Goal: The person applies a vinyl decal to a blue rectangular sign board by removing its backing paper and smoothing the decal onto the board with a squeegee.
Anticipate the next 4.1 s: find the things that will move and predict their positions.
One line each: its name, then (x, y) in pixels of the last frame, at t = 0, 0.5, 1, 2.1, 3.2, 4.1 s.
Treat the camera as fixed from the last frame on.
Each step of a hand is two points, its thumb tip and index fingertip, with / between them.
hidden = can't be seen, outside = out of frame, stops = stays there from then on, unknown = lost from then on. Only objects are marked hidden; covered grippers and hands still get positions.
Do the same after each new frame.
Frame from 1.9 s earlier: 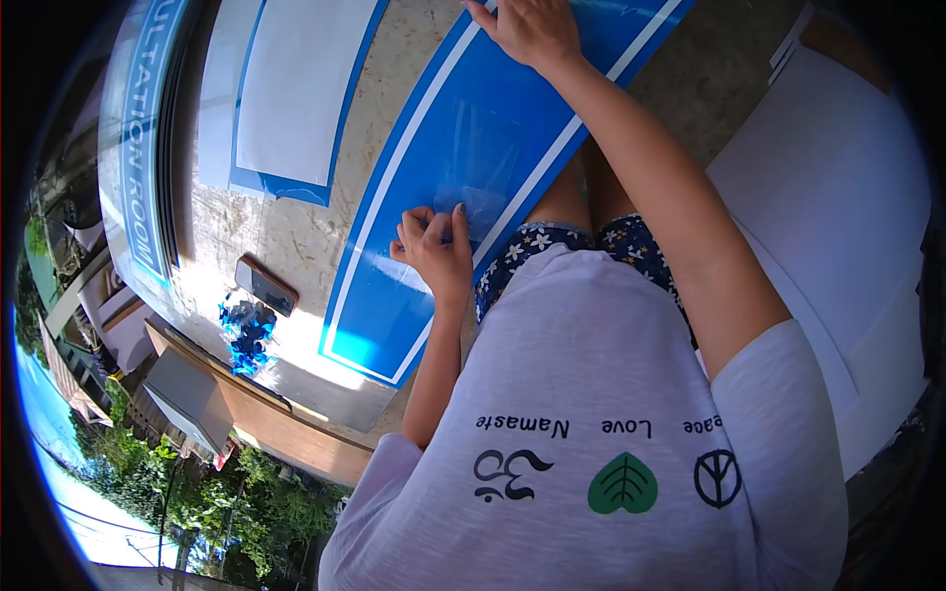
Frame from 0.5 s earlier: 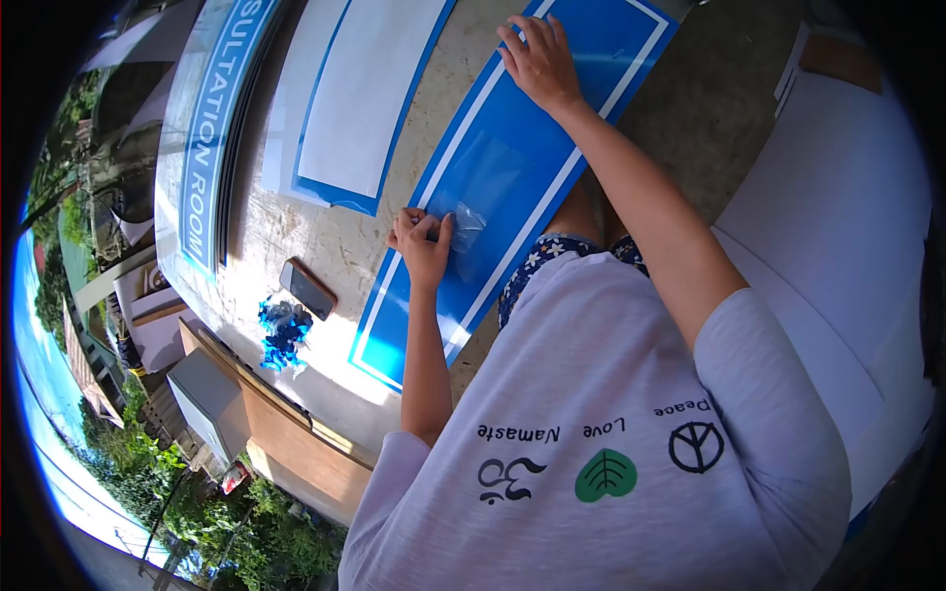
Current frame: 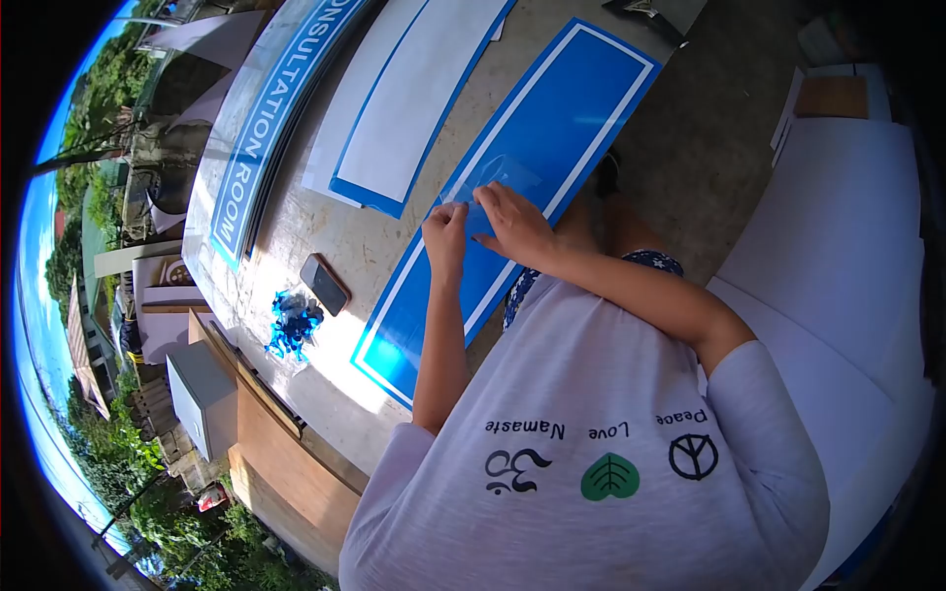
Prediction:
crumpled clear plastic film: (485, 183) (497, 184) (497, 186) (500, 203) (493, 221) (488, 221)
left hand: (461, 201)/(461, 225) (493, 184)/(497, 191) (490, 182)/(496, 197) (495, 205)/(488, 214) (483, 220)/(477, 234) (475, 219)/(476, 235)
right hand: (479, 232)/(477, 202) (507, 195)/(508, 192) (523, 216)/(512, 187) (489, 127)/(489, 99) (488, 127)/(492, 99) (475, 146)/(475, 117)

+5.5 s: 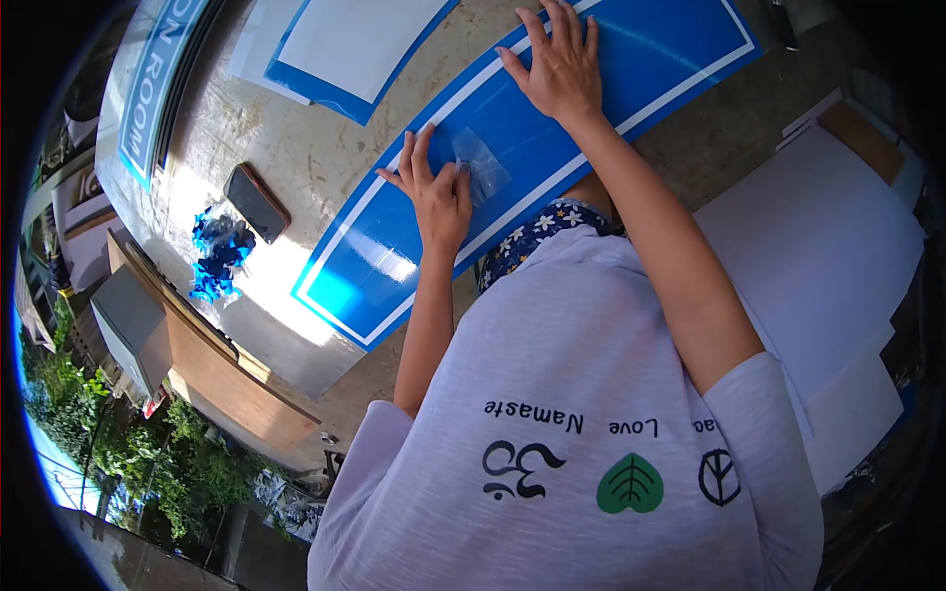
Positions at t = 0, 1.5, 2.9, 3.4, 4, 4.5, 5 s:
crumpled clear plastic film: (477, 167) (454, 186) (496, 150) (491, 153) (480, 171) (479, 180) (473, 191)
left hand: (465, 166)/(461, 182) (439, 184)/(442, 201) (484, 141)/(487, 163) (483, 149)/(465, 165) (468, 170)/(457, 179) (469, 180)/(458, 190) (466, 193)/(455, 212)
right hand: (504, 48)/(529, 5) (504, 47)/(528, 4) (515, 176)/(512, 183) (510, 53)/(518, 24) (494, 57)/(505, 20) (496, 56)/(507, 20) unknown

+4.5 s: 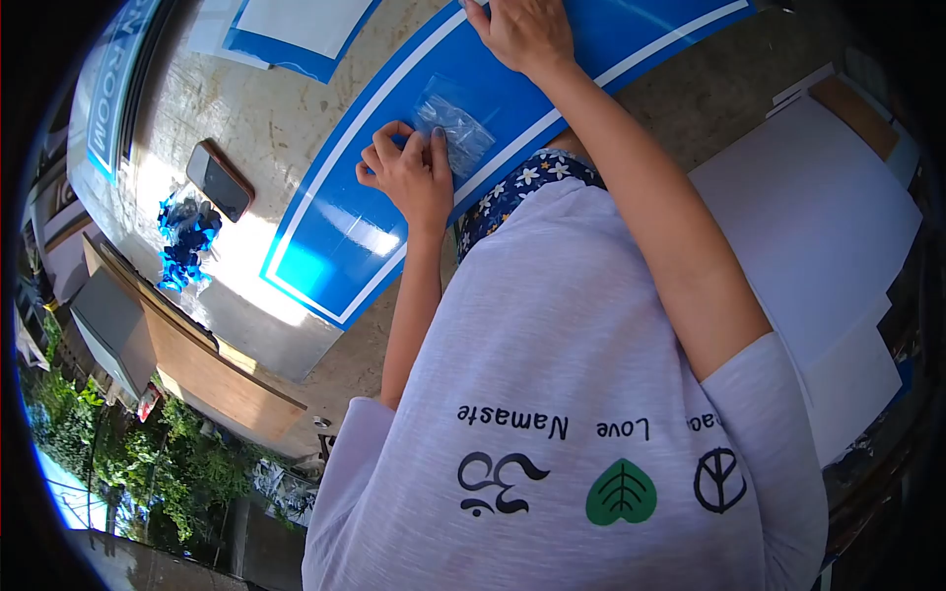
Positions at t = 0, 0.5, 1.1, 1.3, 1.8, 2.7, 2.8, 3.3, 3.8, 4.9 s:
crumpled clear plastic film: (454, 133) (448, 145) (426, 155) (417, 161) (397, 181) (370, 217) (366, 220) (357, 229) (347, 237) (329, 265)
left hand: (442, 133)/(431, 145) (439, 147)/(428, 169) (412, 154)/(402, 164) (404, 160)/(391, 170) (386, 183)/(374, 195) (359, 221)/(348, 229) (356, 225)/(345, 231) (347, 237)/(338, 252) (340, 241)/(331, 264) (321, 268)/(314, 282)

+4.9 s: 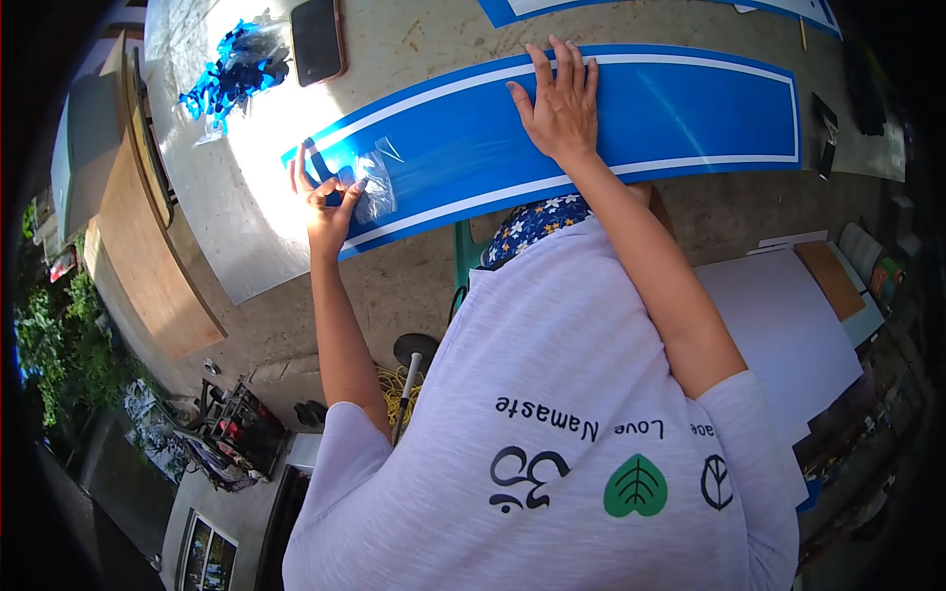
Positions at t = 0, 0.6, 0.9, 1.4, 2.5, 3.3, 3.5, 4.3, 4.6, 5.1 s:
crumpled clear plastic film: (371, 183) (263, 238) (247, 241) (179, 288) (218, 140) hidden hidden hidden hidden hidden
black smartphone: (318, 40) (318, 40) (318, 40) (318, 40) (318, 40) outside outside (447, 16) stops
left hand: (362, 181)/(344, 191) (260, 241)/(257, 252) (243, 242)/(231, 233) (174, 299)/(167, 298) (234, 139)/(226, 138) (433, 1)/outside outside (519, 125)/(500, 129) (513, 127)/(501, 135) (496, 140)/(486, 149)

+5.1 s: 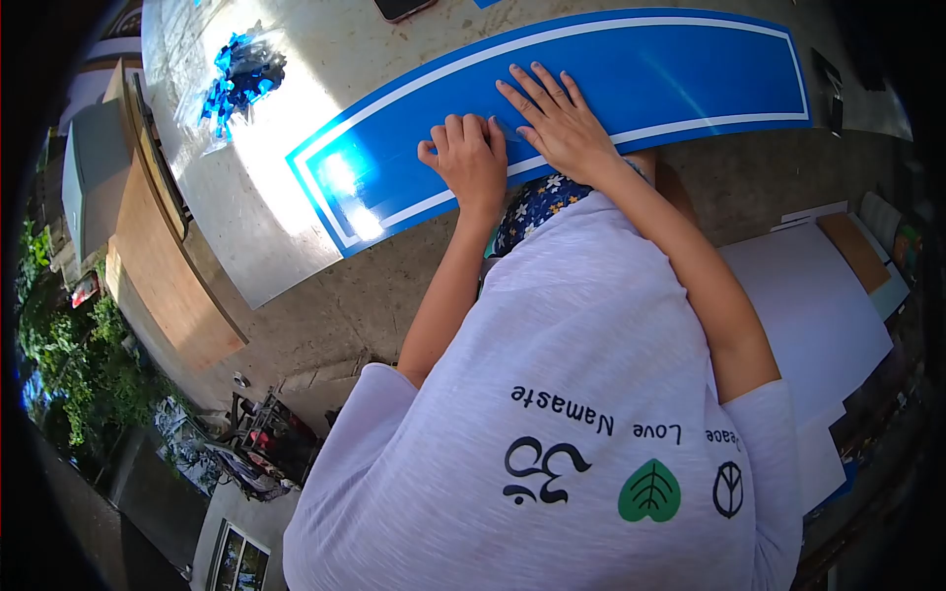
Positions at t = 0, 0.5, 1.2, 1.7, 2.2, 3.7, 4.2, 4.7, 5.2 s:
clear plastic film strip: (500, 136) (480, 136) (462, 146) (450, 150) (437, 149) (445, 151) (425, 158) (399, 171) (379, 183)
left hand: (491, 120)/(482, 130) (474, 125)/(462, 134) (450, 132)/(440, 137) (433, 144)/(423, 148) (424, 137)/(417, 149) (431, 147)/(426, 162) (411, 160)/(403, 182) (384, 176)/(376, 194) (357, 191)/(350, 207)

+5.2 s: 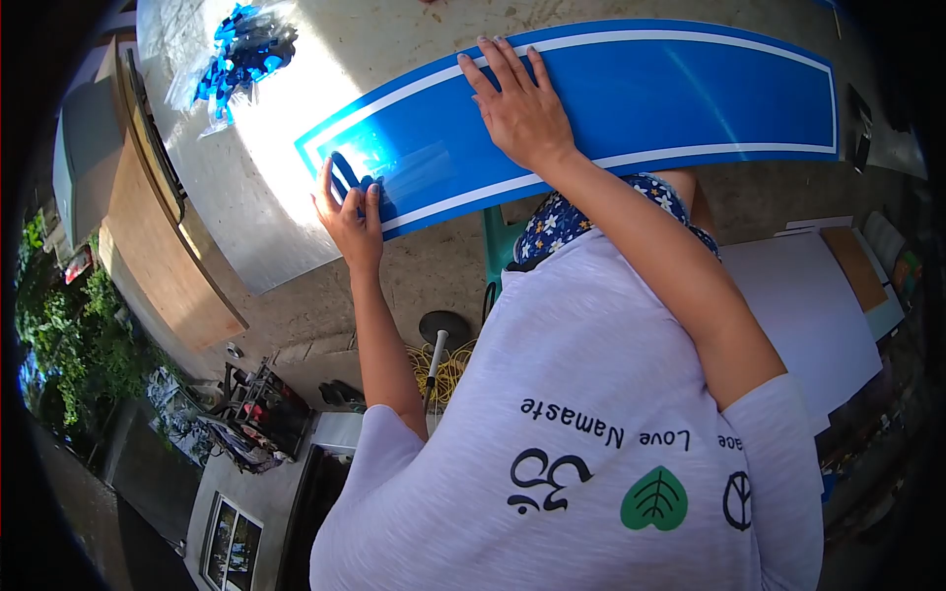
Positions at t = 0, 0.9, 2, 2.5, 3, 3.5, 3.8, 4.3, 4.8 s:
clear plastic film strip: (399, 176) (354, 191) (321, 221) (302, 232) (289, 238) (280, 244) (236, 278) (160, 244) (218, 70)
left hand: (375, 184)/(367, 200) (331, 205)/(327, 211) (289, 226)/(286, 234) (276, 236)/(274, 245) (261, 244)/(260, 256) (252, 254)/(252, 265) (224, 292)/(229, 300) (170, 238)/(171, 256) (258, 55)/(211, 81)

